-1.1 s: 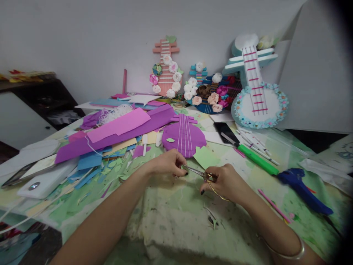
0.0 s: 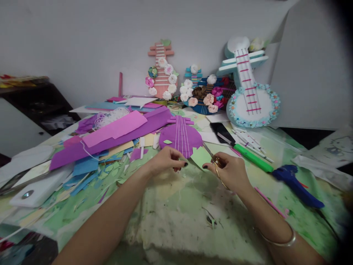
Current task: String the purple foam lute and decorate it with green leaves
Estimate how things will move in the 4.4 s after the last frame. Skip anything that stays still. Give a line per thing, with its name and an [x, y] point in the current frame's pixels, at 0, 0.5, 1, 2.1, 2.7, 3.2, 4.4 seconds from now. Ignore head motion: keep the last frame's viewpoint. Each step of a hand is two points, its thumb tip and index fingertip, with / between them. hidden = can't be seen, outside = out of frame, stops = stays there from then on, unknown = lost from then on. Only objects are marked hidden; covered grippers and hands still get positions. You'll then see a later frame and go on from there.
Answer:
metal scissors with gold handles: [213, 157] [225, 153] [224, 151] [228, 159] stops
purple foam lute: [180, 138] [180, 138] [180, 138] [183, 138] [158, 199] outside [183, 239]
small green foam leaf: hidden hidden hidden hidden [245, 206] [221, 192] [199, 171]
left hand: [186, 165]/[186, 167] [188, 168]/[184, 171] [169, 146]/[166, 147] [165, 142]/[164, 137] [116, 206]/[120, 187] outside/[138, 249] [198, 172]/[197, 173]
right hand: [202, 163]/[213, 165] [228, 159]/[228, 154] [224, 152]/[224, 154] [191, 181]/[182, 180] [249, 213]/[246, 205] [223, 202]/[224, 191] [203, 168]/[202, 168]

